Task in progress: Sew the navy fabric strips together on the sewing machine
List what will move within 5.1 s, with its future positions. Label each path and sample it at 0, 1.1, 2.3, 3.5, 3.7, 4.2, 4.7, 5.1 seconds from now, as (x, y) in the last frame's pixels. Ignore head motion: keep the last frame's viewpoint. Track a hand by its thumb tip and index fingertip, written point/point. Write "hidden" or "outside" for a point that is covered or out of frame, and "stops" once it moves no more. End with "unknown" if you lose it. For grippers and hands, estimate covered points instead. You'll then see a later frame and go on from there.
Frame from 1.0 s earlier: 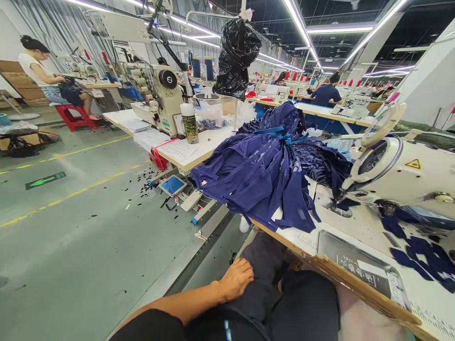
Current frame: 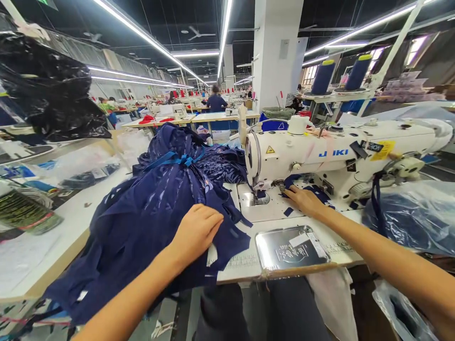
navy garment piece with straps: (227, 232) (227, 231) (241, 202) (240, 207) (240, 208) (238, 209) (239, 207) (240, 206)
small navy fabric tab: hidden hidden hidden (271, 202) (271, 203) (261, 200) (261, 200) (261, 204)
left hand: (222, 219)/(224, 222) (230, 226)/(239, 224) (246, 204)/(242, 210) (257, 213)/(259, 214) (256, 214)/(258, 214) (258, 220)/(265, 213) (258, 218)/(264, 215) (256, 220)/(260, 215)
right hand: (288, 197)/(284, 194) (250, 226)/(236, 218) (244, 271)/(234, 262) (274, 203)/(275, 203) (275, 201)/(274, 204) (266, 202)/(265, 204) (266, 201)/(266, 204) (267, 208)/(263, 207)

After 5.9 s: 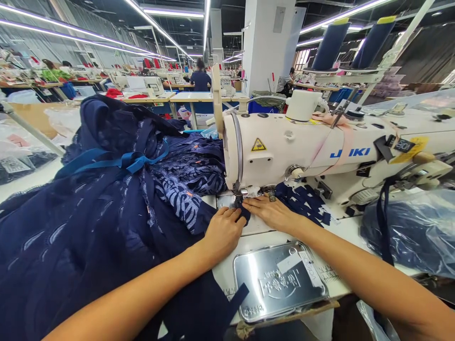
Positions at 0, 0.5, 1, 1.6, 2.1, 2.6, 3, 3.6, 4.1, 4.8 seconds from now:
navy garment piece with straps: (217, 213) (216, 212) (218, 202) (221, 203) (218, 201) (220, 201) (219, 198) (209, 187) (203, 188) (197, 185)
left hand: (240, 224)/(241, 223) (241, 219)/(242, 218) (224, 215)/(231, 217) (227, 217)/(240, 213) (223, 221)/(239, 214) (225, 218)/(239, 213) (221, 213)/(237, 209) (225, 208)/(227, 204) (219, 204)/(231, 196) (222, 199)/(232, 192)
right hand: (257, 210)/(241, 206) (255, 208)/(240, 204) (246, 214)/(242, 210) (249, 215)/(241, 215) (247, 215)/(242, 216) (245, 216)/(242, 216) (246, 216)/(241, 210) (245, 197)/(244, 199) (248, 203)/(248, 205) (246, 201)/(244, 200)

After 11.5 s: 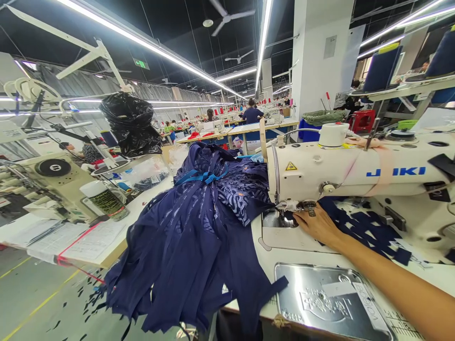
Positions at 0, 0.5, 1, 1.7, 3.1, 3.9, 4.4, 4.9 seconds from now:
navy garment piece with straps: (243, 270) (243, 270) (244, 264) (253, 260) (258, 230) (257, 229) (257, 225) (259, 224)
small navy fabric tab: hidden hidden hidden (324, 234) (291, 223) (285, 225) (284, 220) (285, 218)
right hand: (296, 212)/(295, 218) (297, 214)/(295, 219) (296, 215)/(296, 216) (318, 224)/(318, 225) (297, 225)/(297, 229) (289, 230)/(286, 233) (296, 228)/(285, 221) (302, 224)/(285, 219)

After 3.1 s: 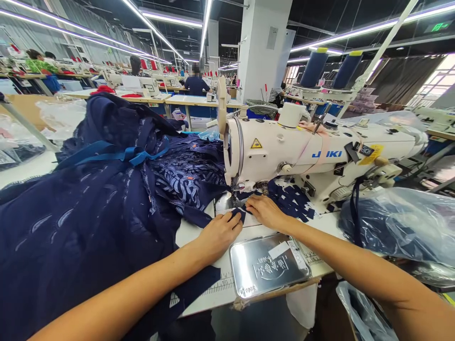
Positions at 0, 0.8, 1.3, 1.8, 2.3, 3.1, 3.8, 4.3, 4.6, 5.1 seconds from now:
navy garment piece with straps: (210, 220) (209, 219) (209, 214) (211, 213) (211, 211) (216, 200) (217, 199) (216, 198) (215, 195) (207, 189)
left hand: (232, 231)/(241, 224) (229, 228)/(239, 225) (235, 222)/(240, 222) (237, 220)/(239, 220) (237, 215)/(238, 216) (230, 210)/(236, 207) (223, 214)/(236, 210) (222, 214)/(236, 210) (219, 211)/(235, 206) (222, 204)/(232, 200)
right hand: (248, 208)/(248, 211) (243, 214)/(239, 217) (247, 210)/(237, 205) (252, 206)/(237, 203) (250, 206)/(236, 201) (244, 209)/(237, 207) (245, 210)/(238, 211) (244, 211)/(238, 211) (242, 211)/(238, 209) (242, 191)/(239, 196)

